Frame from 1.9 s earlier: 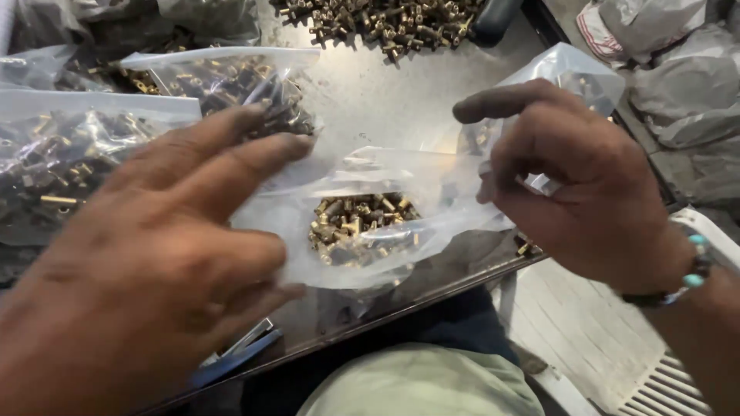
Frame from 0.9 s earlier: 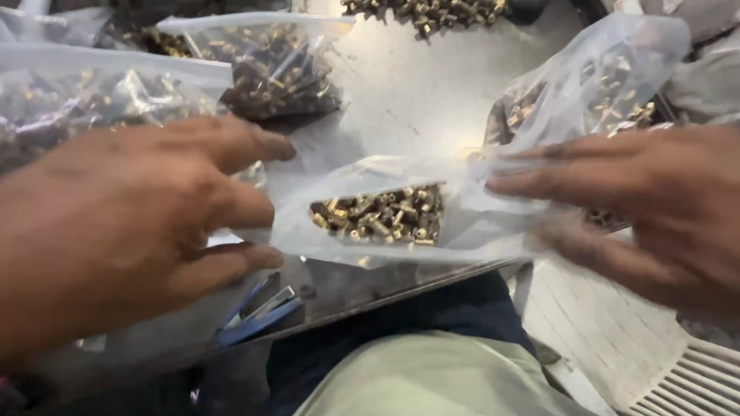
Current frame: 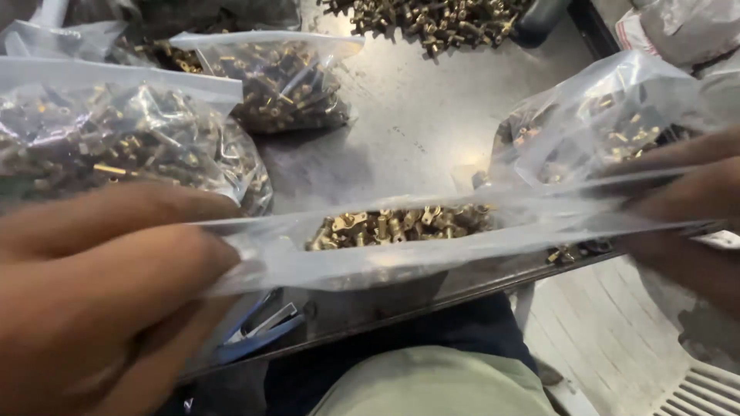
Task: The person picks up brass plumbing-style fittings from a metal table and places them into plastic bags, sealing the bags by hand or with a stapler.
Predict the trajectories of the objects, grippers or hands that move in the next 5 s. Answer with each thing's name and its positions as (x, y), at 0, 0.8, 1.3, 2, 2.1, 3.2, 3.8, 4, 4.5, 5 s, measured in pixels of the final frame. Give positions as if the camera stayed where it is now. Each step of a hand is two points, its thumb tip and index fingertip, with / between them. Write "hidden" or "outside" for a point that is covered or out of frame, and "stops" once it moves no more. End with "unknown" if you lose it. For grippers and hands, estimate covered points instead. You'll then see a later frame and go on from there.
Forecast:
clear bag filled with brass fittings: (399, 237) (390, 245) (402, 232) (406, 249) (412, 248) (404, 256) (394, 248) (366, 248) (369, 253) (374, 252)
blue stapler: (260, 327) (260, 327) (260, 327) (260, 327) (260, 327) hidden hidden hidden (284, 322) (283, 325)
left hand: (263, 279)/(251, 272) (251, 246)/(260, 241) (277, 211)/(279, 200) (309, 279)/(304, 258) (332, 278)/(336, 244) (324, 244)/(317, 223) (350, 290)/(336, 282) (342, 279)/(337, 263) (292, 336)/(278, 278) (301, 342)/(280, 293)

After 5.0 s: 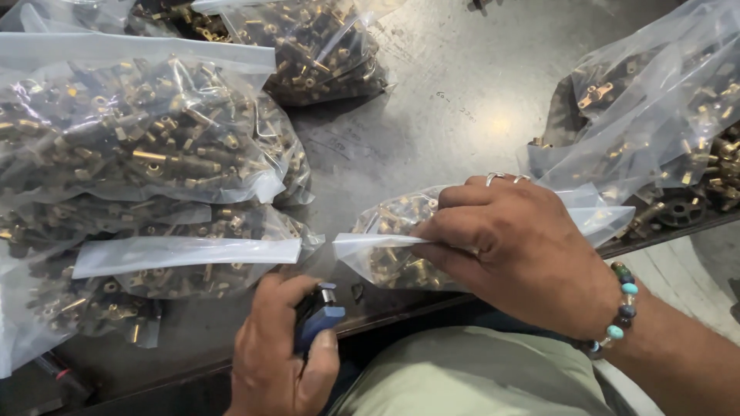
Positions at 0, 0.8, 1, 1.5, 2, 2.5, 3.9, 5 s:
clear bag filled with brass fittings: (410, 240) (436, 230) (451, 232) (488, 229) (503, 228) (528, 227) (514, 224) (421, 231)
blue stapler: (318, 318) (375, 277) (391, 266) (459, 235) (453, 258) hidden (529, 273) (549, 258)
left hand: (335, 331)/(312, 281) (390, 260)/(384, 259) (389, 264)/(384, 253) (453, 255)/(448, 252) (453, 278)/(457, 243) (505, 250)/(506, 246) (536, 287)/(550, 233) (580, 266)/(572, 226)
right hand: (419, 257)/(428, 245) (439, 266)/(444, 251) (478, 263)/(483, 240) (507, 253)/(512, 232) (542, 248)/(539, 221) (548, 247)/(553, 227) (577, 241)/(577, 220) (571, 273)/(577, 230)

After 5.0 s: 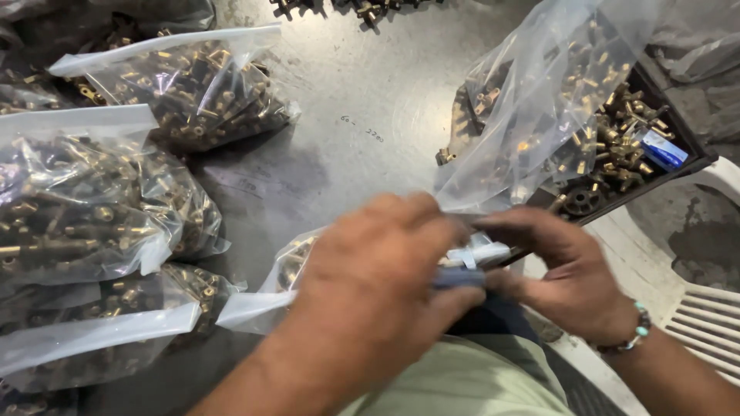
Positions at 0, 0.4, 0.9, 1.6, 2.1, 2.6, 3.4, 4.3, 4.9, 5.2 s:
clear bag filled with brass fittings: (324, 272) (394, 268) (405, 261) (55, 90) (89, 57) stops
blue stapler: (459, 272) (348, 182) (278, 191) stops
open clear plastic bag: (538, 104) (538, 104) (538, 104) (538, 104) (531, 99) (489, 138) (458, 111) (541, 75) (547, 83) (509, 93)
left hand: (464, 290)/(449, 249) (395, 265)/(342, 147) (337, 333)/(313, 232) (159, 261)/(127, 148) (338, 273)/(344, 229) (437, 250)/(423, 143) (409, 25)/(404, 45) (400, 125)/(401, 56) (428, 124)/(423, 110) (435, 94)/(430, 82)
right hand: (483, 283)/(479, 238) (430, 305)/(416, 202) (421, 310)/(404, 216) (82, 197)/outside (489, 163)/(570, 59) (432, 203)/(432, 191) (437, 253)/(484, 174) (547, 141)/(502, 139) (514, 163)/(505, 131) (545, 166)/(513, 126)

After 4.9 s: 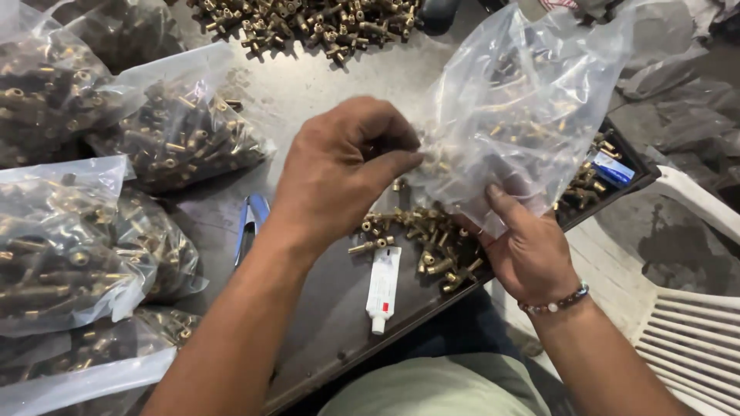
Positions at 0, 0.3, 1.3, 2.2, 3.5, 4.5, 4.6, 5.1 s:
open clear plastic bag: (520, 121) (484, 135) (337, 332) outside stops
left hand: (411, 163)/(405, 150) (417, 142)/(412, 132) (63, 386)/(65, 363) outside outside outside outside outside
right hand: (494, 193)/(484, 162) (523, 197)/(491, 159) outside/(382, 335) (276, 397)/(254, 367) (273, 386)/(260, 352) (276, 382)/(261, 351) (274, 382)/(259, 352) (268, 388)/(255, 351)

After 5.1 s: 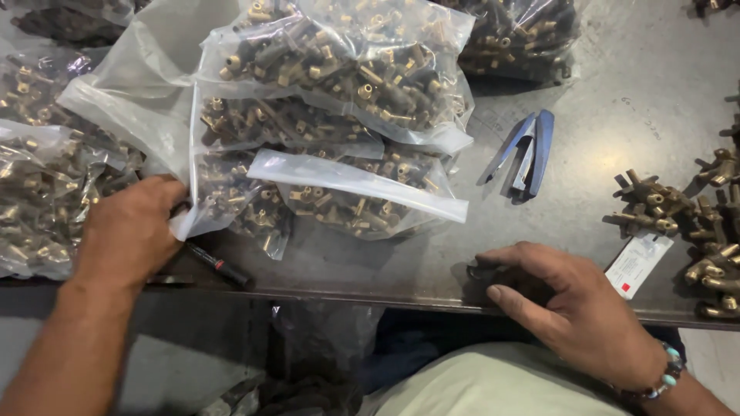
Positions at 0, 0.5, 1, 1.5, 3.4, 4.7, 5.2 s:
open clear plastic bag: (145, 87) (145, 87) (145, 87) (145, 87) outside outside outside
handful of brass fittings: (646, 205) (646, 205) (646, 205) (646, 205) (646, 205) (646, 205) (628, 209)
left hand: (197, 216)/(190, 193) (184, 203)/(183, 193) (167, 203)/(172, 189) (156, 198)/(151, 188) outside (714, 176)/(735, 140) (630, 225)/(673, 180)
right hand: (491, 295)/(485, 257) (490, 298)/(481, 265) (425, 313)/(407, 282) (427, 310)/(412, 282) outside outside outside

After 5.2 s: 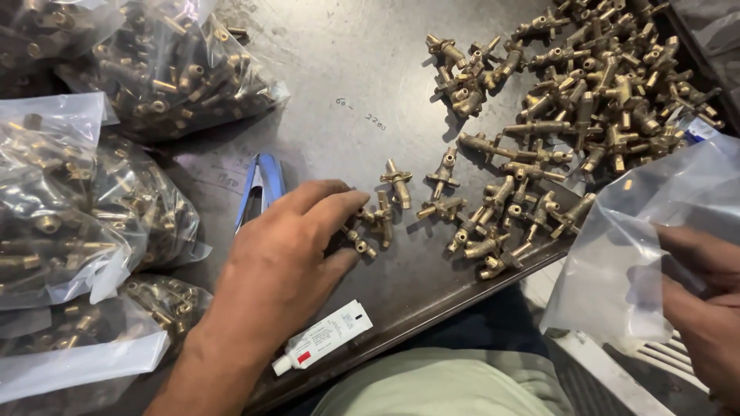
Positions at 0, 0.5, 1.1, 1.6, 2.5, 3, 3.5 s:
open clear plastic bag: (642, 237) (644, 239) (652, 241) (663, 183) (563, 132) (563, 147) (548, 176)
handful of brass fittings: (376, 214) (382, 216) (403, 214) (409, 220) (388, 217) (500, 157) (461, 168)
left hand: (353, 256)/(361, 196) (394, 263)/(404, 162) (412, 240)/(412, 214) (434, 239)/(422, 218) (408, 224)/(387, 206) (578, 162)/(555, 171) (448, 149)/(467, 111)
right hand: (635, 277)/(624, 239) (637, 272)/(636, 231) (662, 278)/(665, 249) (644, 212)/(650, 158) (484, 191)/(485, 174) (452, 224)/(450, 178) (472, 206)/(479, 127)

